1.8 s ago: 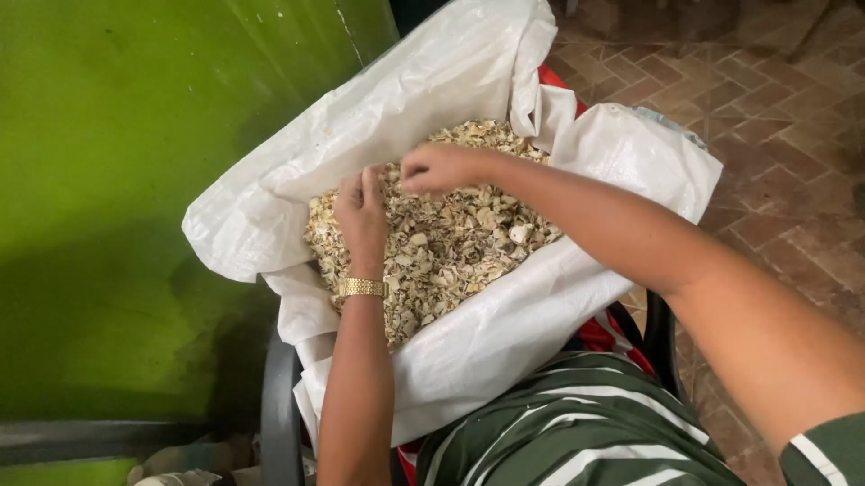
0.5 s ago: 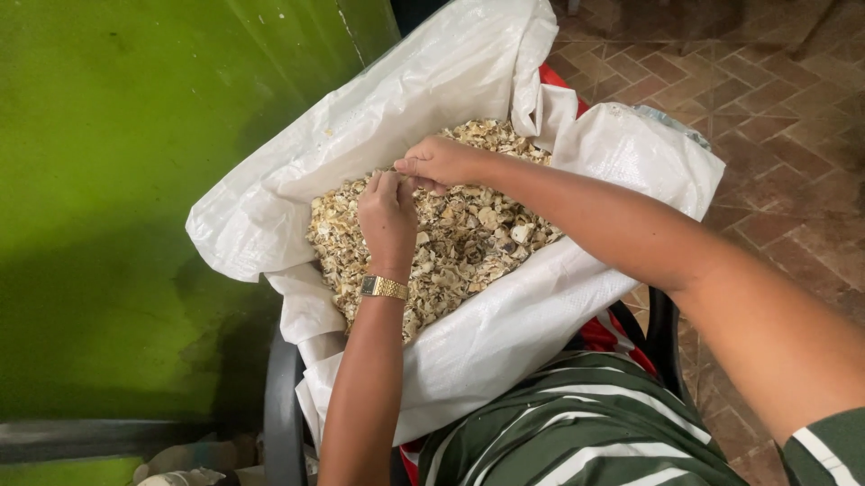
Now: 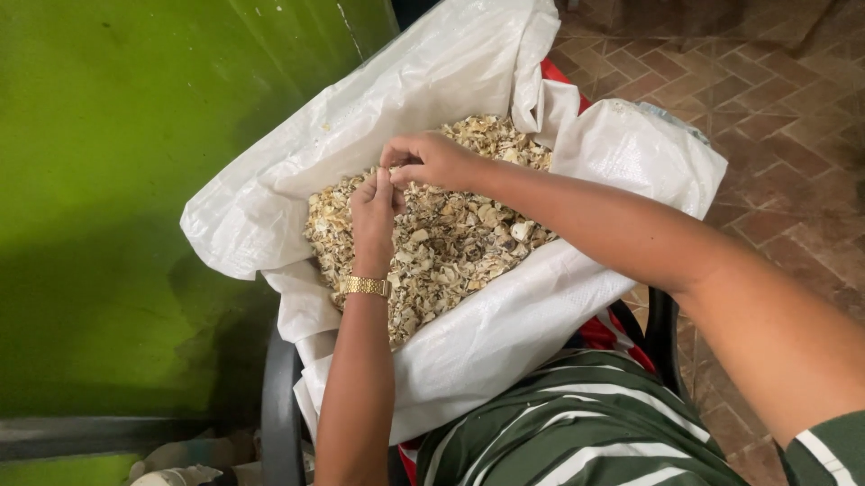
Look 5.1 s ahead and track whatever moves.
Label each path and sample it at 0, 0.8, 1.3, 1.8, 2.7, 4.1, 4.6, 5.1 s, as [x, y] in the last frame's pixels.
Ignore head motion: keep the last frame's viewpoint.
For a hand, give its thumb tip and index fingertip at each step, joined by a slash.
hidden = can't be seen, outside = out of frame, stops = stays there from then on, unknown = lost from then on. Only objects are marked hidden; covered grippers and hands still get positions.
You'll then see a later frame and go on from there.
small beige dried shell piece: hidden hidden hidden hidden hidden [391, 170] [397, 159] [399, 150]
left hand: [383, 171]/[403, 191] [394, 164]/[415, 183] [396, 169]/[410, 179] [410, 190]/[411, 181] [390, 188]/[394, 195] [382, 172]/[397, 170] [399, 163]/[405, 155] [422, 164]/[393, 143]
right hand: [388, 180]/[384, 174] [389, 159]/[396, 169] [398, 149]/[393, 150] [435, 216]/[447, 215] [437, 188]/[442, 188] [400, 175]/[412, 181] [400, 163]/[409, 165] [405, 150]/[406, 159]

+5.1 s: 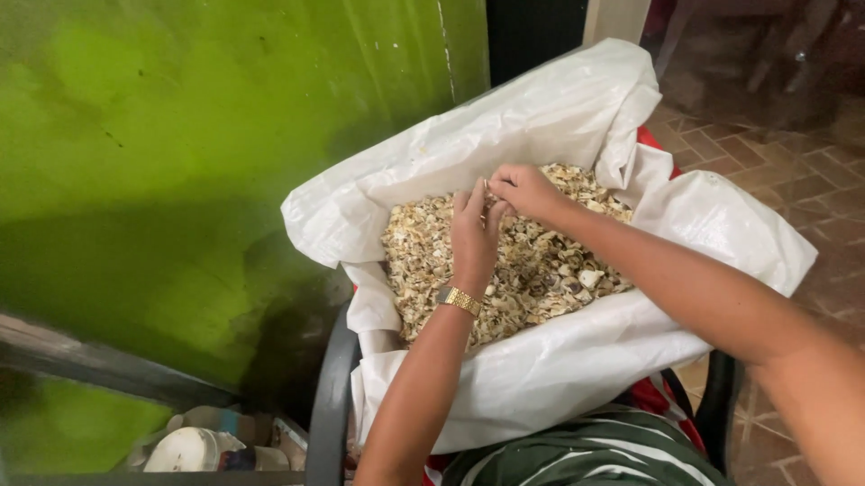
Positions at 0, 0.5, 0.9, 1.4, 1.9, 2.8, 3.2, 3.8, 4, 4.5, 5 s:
small beige dried shell piece: [487, 185] [473, 197] [483, 199] [481, 190] [474, 192] [484, 197] hidden hidden hidden hidden hidden
rounded white dried shell piece: [589, 278] [589, 278] [589, 278] [589, 278] [589, 278] [589, 278] [556, 245] [506, 196] stops
left hand: [507, 201]/[483, 178] [466, 192]/[479, 213] [483, 197]/[495, 215] [481, 192]/[495, 221] [467, 189]/[489, 220] [485, 198]/[485, 222] [471, 201]/[466, 201] [497, 212]/[494, 192] [514, 206]/[498, 190] [520, 211]/[498, 186] [518, 211]/[499, 186]
right hand: [491, 186]/[490, 194] [472, 211]/[472, 200] [479, 192]/[488, 192] [478, 196]/[487, 199] [473, 196]/[486, 200] [487, 206]/[512, 214] [571, 297]/[597, 279] [508, 192]/[502, 189] [502, 187]/[505, 194] [497, 192]/[502, 195] [500, 194]/[500, 198]

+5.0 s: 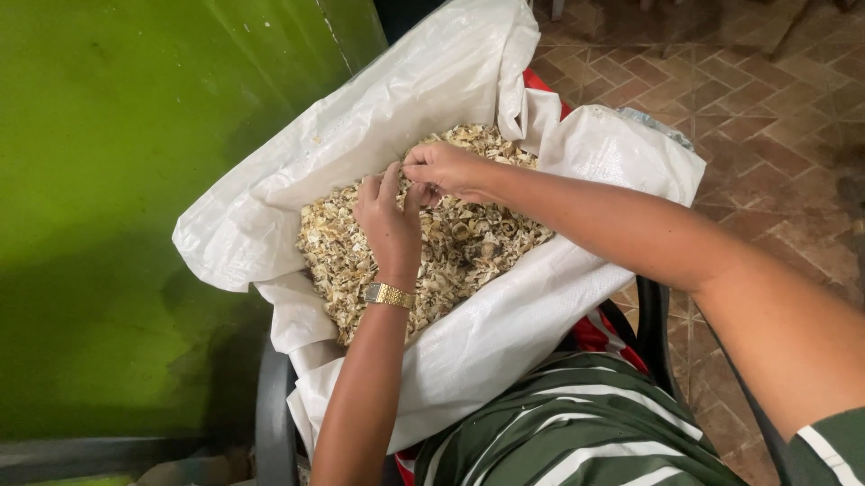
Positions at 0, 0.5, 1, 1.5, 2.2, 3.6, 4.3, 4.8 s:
rounded white dried shell piece: [404, 170] [397, 182] [401, 178] [393, 177] [393, 177] [387, 173] hidden hidden
left hand: [426, 185]/[399, 163] [397, 180]/[395, 185] [403, 182]/[414, 187] [393, 176]/[409, 192] [381, 172]/[398, 192] [379, 174]/[399, 197] [382, 179]/[397, 188] [348, 182]/[364, 171]

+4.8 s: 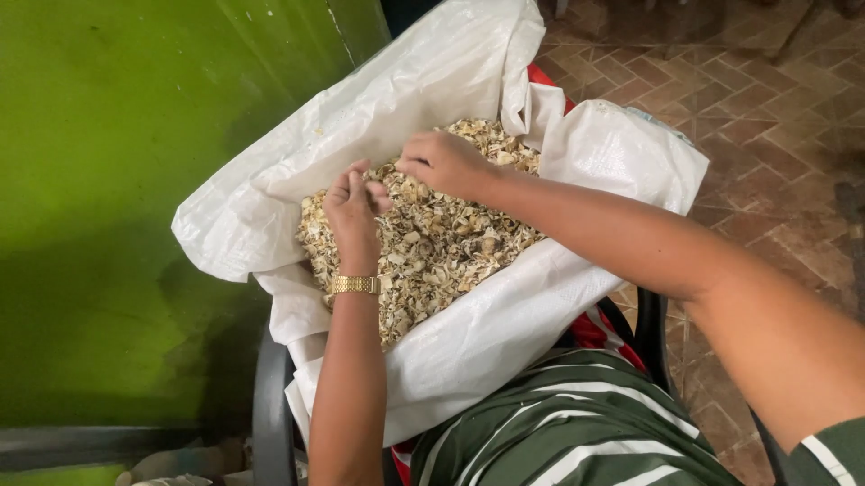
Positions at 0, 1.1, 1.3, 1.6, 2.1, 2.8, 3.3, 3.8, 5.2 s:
tan dried shell piece: [489, 244] [402, 167] [401, 169] [398, 167] [403, 176] hidden hidden hidden hidden
left hand: [351, 175]/[367, 164] [434, 183]/[411, 186] [418, 178]/[410, 189] [404, 180]/[403, 189] [408, 186]/[405, 195] [406, 193]/[406, 203] [436, 180]/[410, 157] [407, 174]/[403, 181] [401, 186]/[400, 186]
right hand: [403, 169]/[413, 175] [408, 165]/[399, 166] [402, 168]/[401, 174] [406, 168]/[404, 180] [414, 174]/[410, 182] [462, 243]/[466, 234] [415, 172]/[411, 171] [405, 169]/[405, 179] [438, 179]/[431, 169]

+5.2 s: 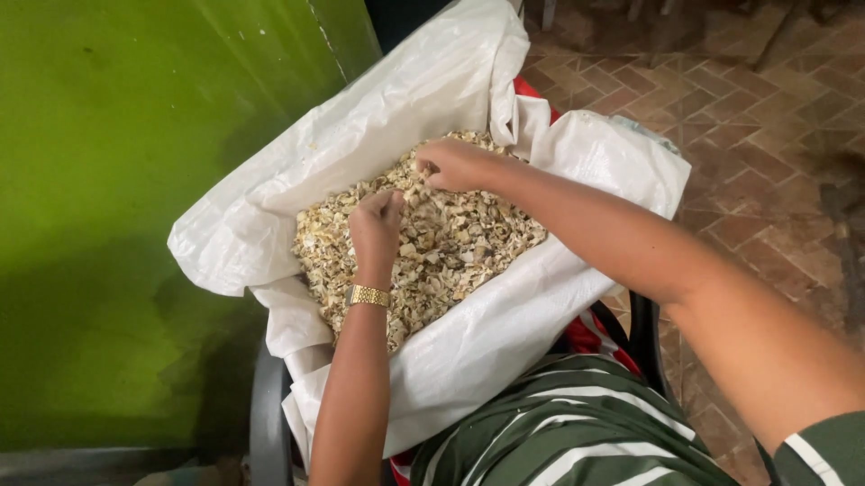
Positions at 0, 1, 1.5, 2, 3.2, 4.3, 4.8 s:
left hand: [396, 196]/[395, 195] [386, 186]/[388, 164] [399, 185]/[388, 160] [390, 182]/[389, 166] [385, 184]/[394, 196] [374, 183]/[396, 201] [376, 179]/[394, 214]
right hand: [433, 188]/[425, 179] [392, 196]/[394, 186] [401, 179]/[386, 176] [395, 172]/[392, 181] [390, 201]/[388, 179] [386, 194]/[394, 193] [384, 199]/[401, 192]

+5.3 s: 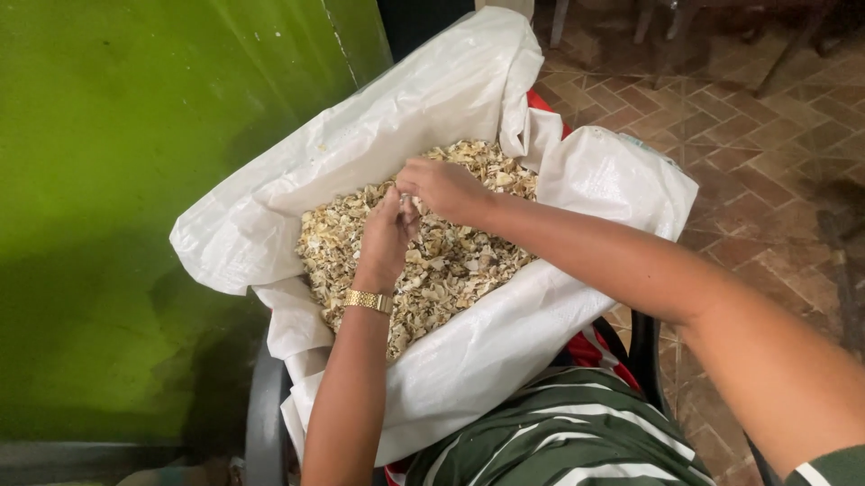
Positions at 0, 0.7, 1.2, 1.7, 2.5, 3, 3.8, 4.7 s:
left hand: [387, 185]/[407, 213] [387, 190]/[407, 212] [393, 193]/[414, 204] [395, 191]/[413, 213] [391, 190]/[405, 204] [374, 190]/[387, 210] [423, 193]/[409, 182] [413, 196]/[407, 186]
right hand: [397, 188]/[406, 195] [400, 195]/[399, 200] [403, 207]/[402, 208] [408, 204]/[415, 206] [408, 193]/[405, 197] [446, 278]/[460, 264] [401, 180]/[411, 185] [402, 183]/[407, 198]

